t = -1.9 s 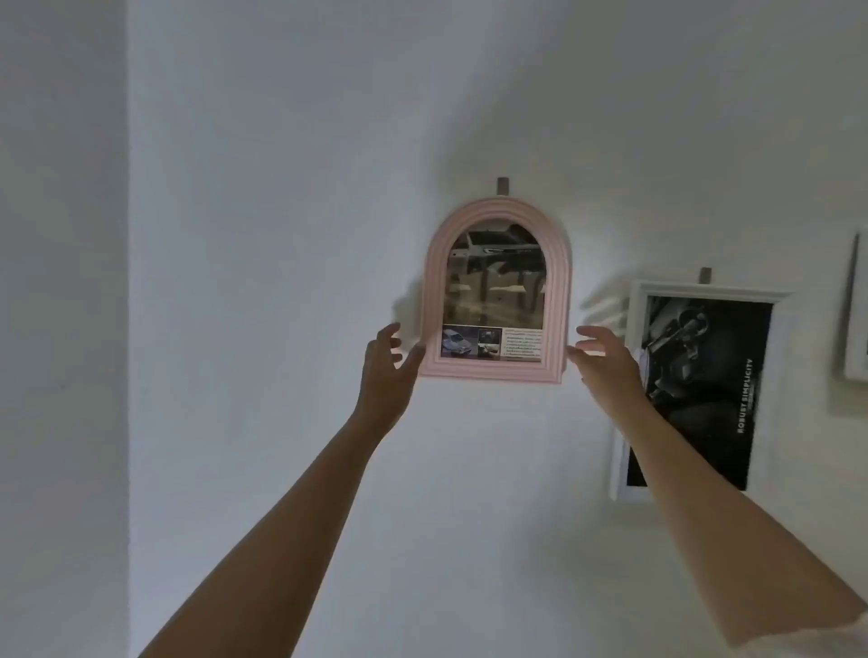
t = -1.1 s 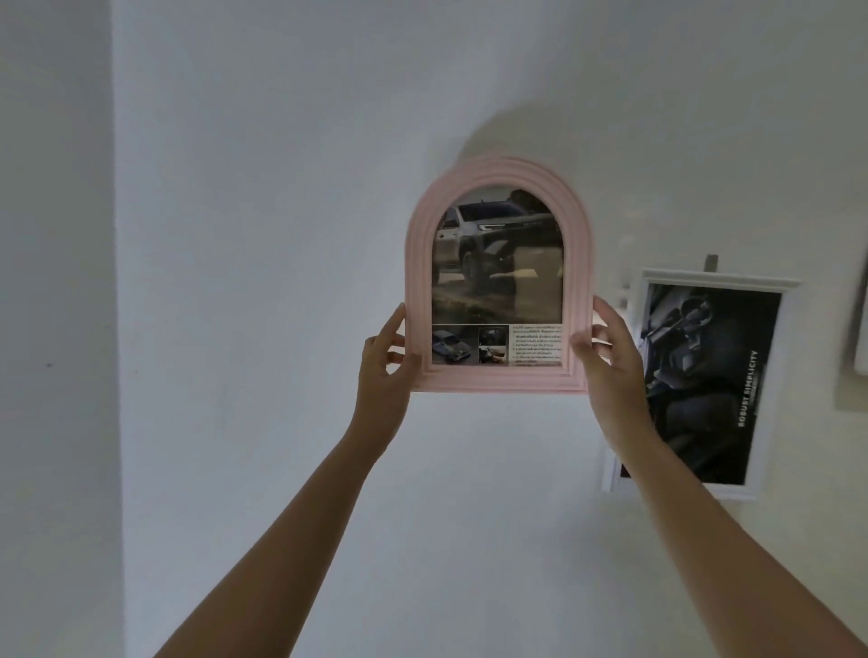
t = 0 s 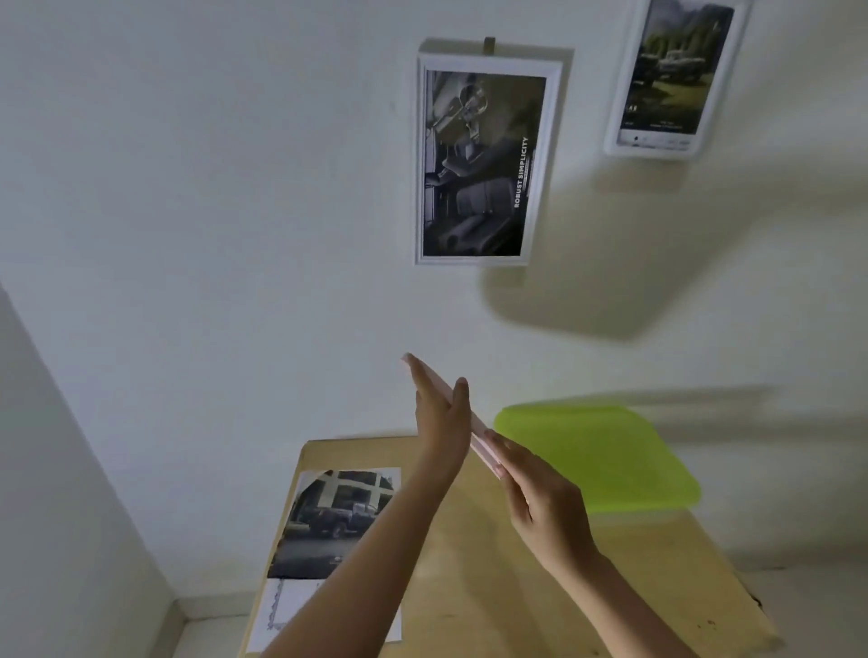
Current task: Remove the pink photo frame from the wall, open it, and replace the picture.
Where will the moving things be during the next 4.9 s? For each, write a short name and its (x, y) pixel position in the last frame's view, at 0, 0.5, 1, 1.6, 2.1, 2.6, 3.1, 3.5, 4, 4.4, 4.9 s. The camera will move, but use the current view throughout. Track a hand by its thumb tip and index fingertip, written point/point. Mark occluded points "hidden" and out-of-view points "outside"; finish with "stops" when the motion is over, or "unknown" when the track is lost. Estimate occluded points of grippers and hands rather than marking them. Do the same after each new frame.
pink arched photo frame: (458, 414) (431, 503) (428, 587) (464, 590) (467, 586) (470, 581) (468, 584) (467, 585) (463, 578) (464, 578) (452, 583)
brown arched backing board: hidden (439, 492) (431, 584) (464, 587) (467, 583) (471, 578) (468, 589) stops
left hand: (465, 374)/(411, 349) (382, 453)/(359, 429) (376, 520)/(380, 502) (429, 563)/(399, 537) (431, 561)/(403, 537) (459, 626)/(400, 582) outside/(402, 595) outside/(401, 597) outside/(403, 595) outside/(402, 598) outside/(395, 603)
right hand: (504, 468)/(486, 429) (453, 541)/(437, 513) (482, 571)/(478, 555) (515, 581)/(518, 556) (513, 589)/(520, 559) (475, 534)/(476, 512) (455, 524)/(454, 508) (451, 514)/(452, 509) (457, 513)/(453, 503) (462, 513)/(460, 494) (502, 569)/(515, 541)

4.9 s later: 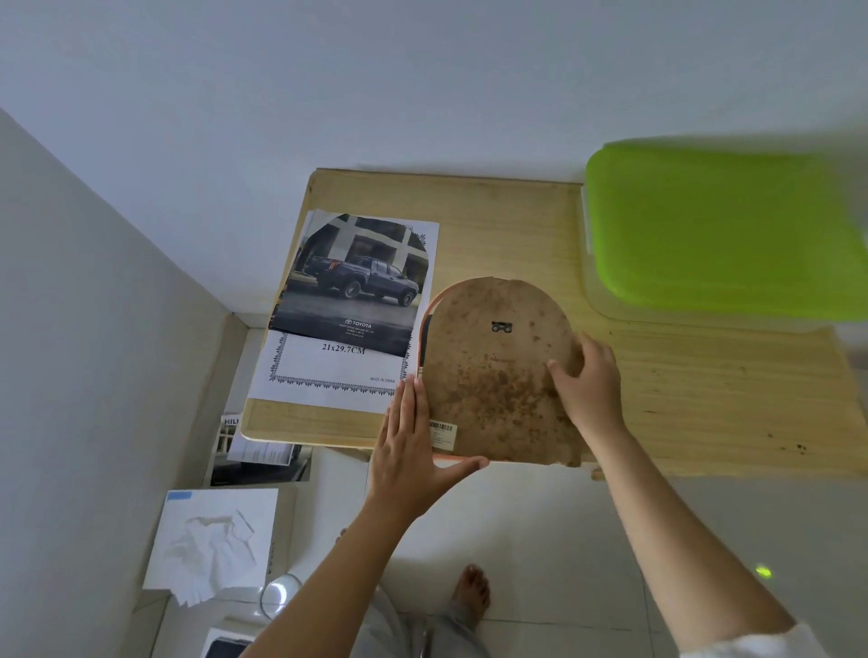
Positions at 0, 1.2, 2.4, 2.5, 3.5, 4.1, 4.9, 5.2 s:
brown arched backing board: (502, 373) (577, 404) (681, 419) (683, 419) (671, 415) stops
arched car picture with ADVANCED dashboard print on reverse: hidden (492, 370) (492, 370) (492, 370) (489, 369) (498, 378) (500, 368) (527, 363)
left hand: (488, 457)/(415, 375) (474, 467)/(414, 386) (482, 463)/(422, 386) (482, 464)/(422, 386) (477, 458)/(420, 391) (477, 459)/(421, 390) (459, 440)/(422, 376) (464, 403)/(444, 363)
right hand: (553, 357)/(577, 328) (605, 413)/(631, 379) (627, 434)/(674, 388) (625, 427)/(672, 384) (493, 391)/(545, 349) (527, 393)/(546, 377) (558, 414)/(567, 367) (591, 418)/(612, 372)

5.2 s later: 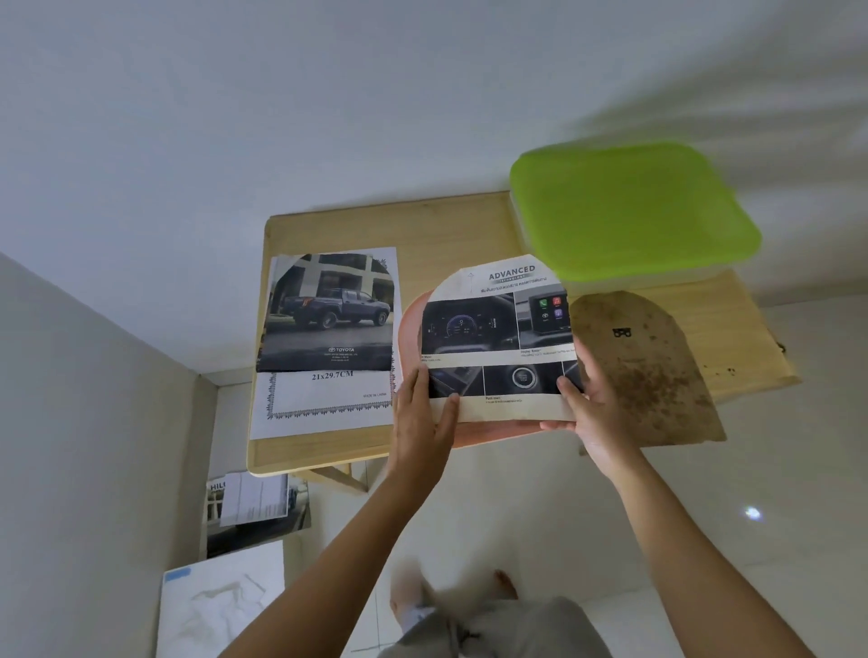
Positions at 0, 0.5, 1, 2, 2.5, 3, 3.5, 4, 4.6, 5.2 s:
arched car picture with ADVANCED dashboard print on reverse: (498, 342) (688, 362) (752, 345) (744, 335) (762, 334) (722, 332) stops
arched dark pickup truck picture: (328, 312) (328, 312) (328, 312) (328, 312) (328, 312) (328, 312) (321, 304) (319, 301) stops
left hand: (452, 392)/(427, 362) (626, 402)/(614, 371) (700, 388)/(680, 359) (704, 383)/(684, 356) (649, 352)/(625, 327) (364, 335)/(338, 309) (319, 350)/(294, 326) stops
right hand: (560, 379)/(568, 337) (740, 394)/(747, 357) (801, 370)/(799, 344) (795, 360)/(791, 339) (735, 348)/(735, 322) (418, 304)/(425, 270) (329, 302)/(357, 247) (324, 298)/(360, 241) (332, 284)/(356, 251) (374, 275)/(376, 247)

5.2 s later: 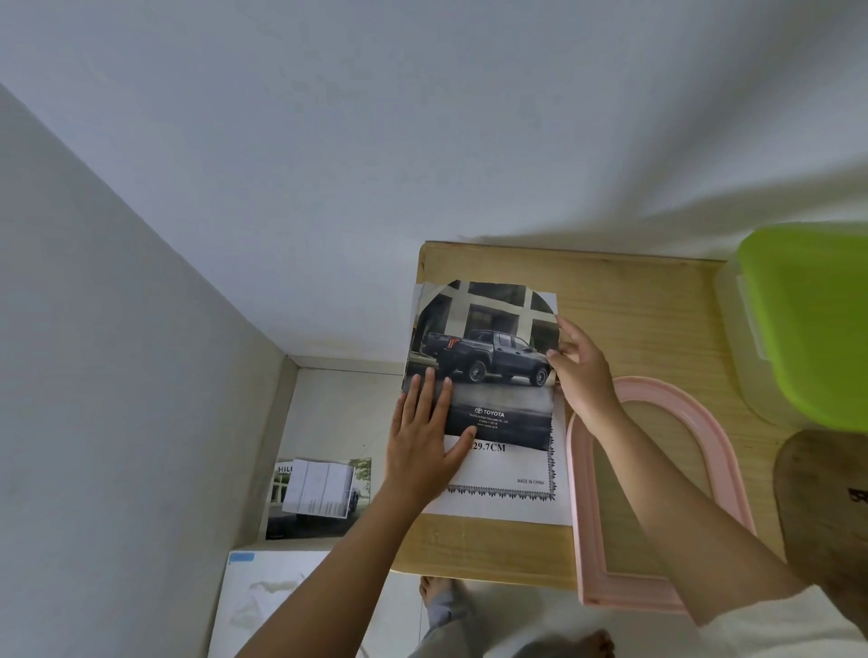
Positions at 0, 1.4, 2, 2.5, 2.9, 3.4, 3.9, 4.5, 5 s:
arched dark pickup truck picture: (481, 364) (688, 495) (654, 491) (644, 493) (641, 488) (623, 483) (596, 478) stops
left hand: (473, 425)/(444, 379) (701, 496)/(695, 439) (609, 486)/(592, 437) (602, 496)/(565, 447) (604, 491)/(569, 445) (589, 485)/(556, 440) (793, 519)/(746, 465) (848, 566)/(803, 493) outside/(851, 498)
right hand: (551, 350)/(556, 314) (733, 479)/(738, 425) (743, 485)/(740, 444) (720, 495)/(729, 457) (717, 492)/(724, 452) (702, 490)/(710, 449) (824, 544)/(830, 492) (831, 591)/(864, 534) outside

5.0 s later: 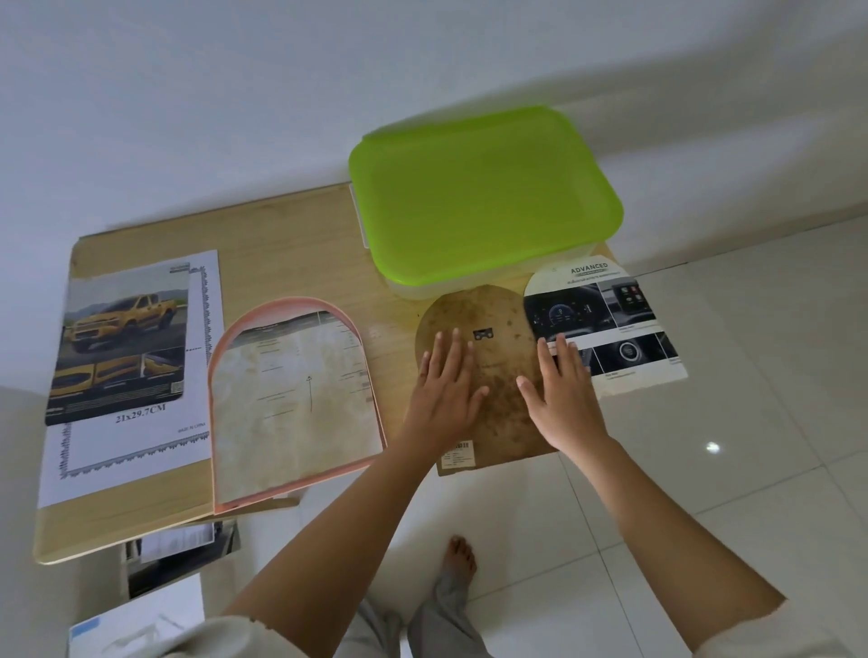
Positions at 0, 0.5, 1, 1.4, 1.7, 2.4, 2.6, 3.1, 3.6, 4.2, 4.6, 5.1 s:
brown arched backing board: (494, 379) (477, 390) (471, 394) (475, 394) (477, 399) (476, 406) (417, 398) (301, 409) (306, 404) (302, 407) (298, 405) (296, 393)
left hand: (490, 385)/(469, 339) (472, 401)/(450, 362) (470, 403)/(444, 354) (451, 357)/(407, 315) (456, 359)/(410, 318) (424, 346)/(407, 308) (349, 356)/(334, 316) (230, 381)/(210, 347) (251, 406)/(209, 380) (259, 414)/(211, 384) (252, 413)/(206, 386) (250, 399)/(209, 376)
right hand: (521, 374)/(544, 335) (530, 380)/(554, 341) (531, 376)/(555, 337) (492, 345)/(510, 306) (495, 344)/(510, 312) (508, 320)/(508, 302) (461, 310)/(460, 295) (344, 357)/(362, 330) (350, 358)/(368, 327) (345, 377)/(363, 334) (337, 372)/(358, 330) (333, 361)/(354, 323)

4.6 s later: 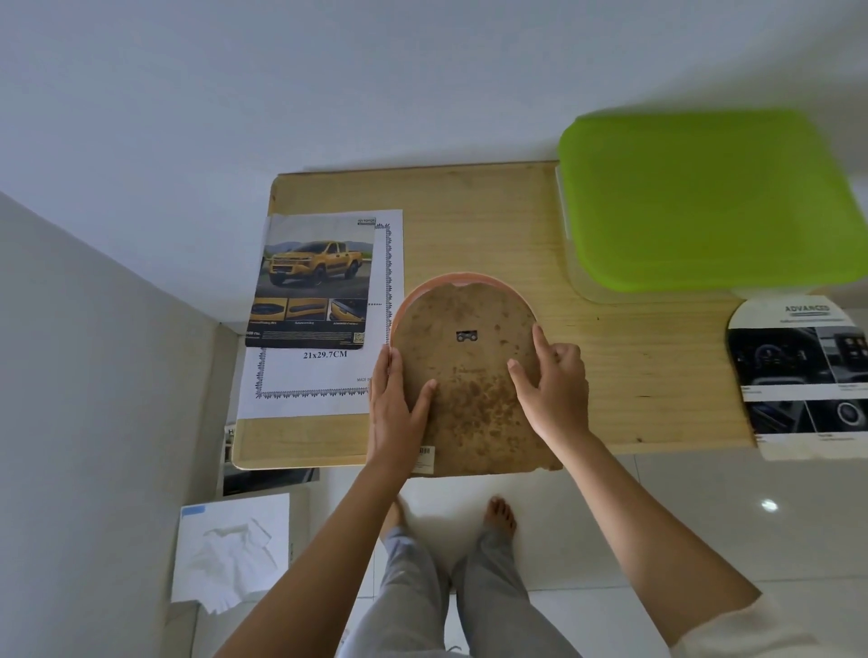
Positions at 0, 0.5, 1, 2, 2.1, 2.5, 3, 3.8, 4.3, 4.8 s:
pink arched photo frame: (468, 368) (468, 368) (468, 368) (468, 368) (468, 368) (468, 368) (464, 364) (501, 242) (512, 162) (424, 249)
brown arched backing board: (471, 381) (467, 369) (467, 368) (468, 369) (468, 369) (465, 365) (464, 364) (498, 284) hidden hidden
arched dark pickup truck picture: hidden hidden hidden hidden hidden hidden hidden hidden (497, 154) (413, 229)
left hand: (431, 379)/(390, 343) (430, 365)/(391, 334) (429, 400)/(400, 354) (432, 402)/(400, 355) (432, 401)/(401, 354) (432, 399)/(398, 353) (430, 397)/(398, 354) (500, 146)/(437, 84) (386, 95)/(352, 37) (247, 147)/(249, 113)
right hand: (514, 358)/(540, 321) (511, 346)/(535, 311) (474, 387)/(487, 348) (449, 413)/(470, 359) (450, 412)/(470, 358) (486, 393)/(508, 346) (505, 387)/(543, 344) (536, 269)/(535, 218) (479, 265)/(468, 201) (526, 198)/(531, 138)

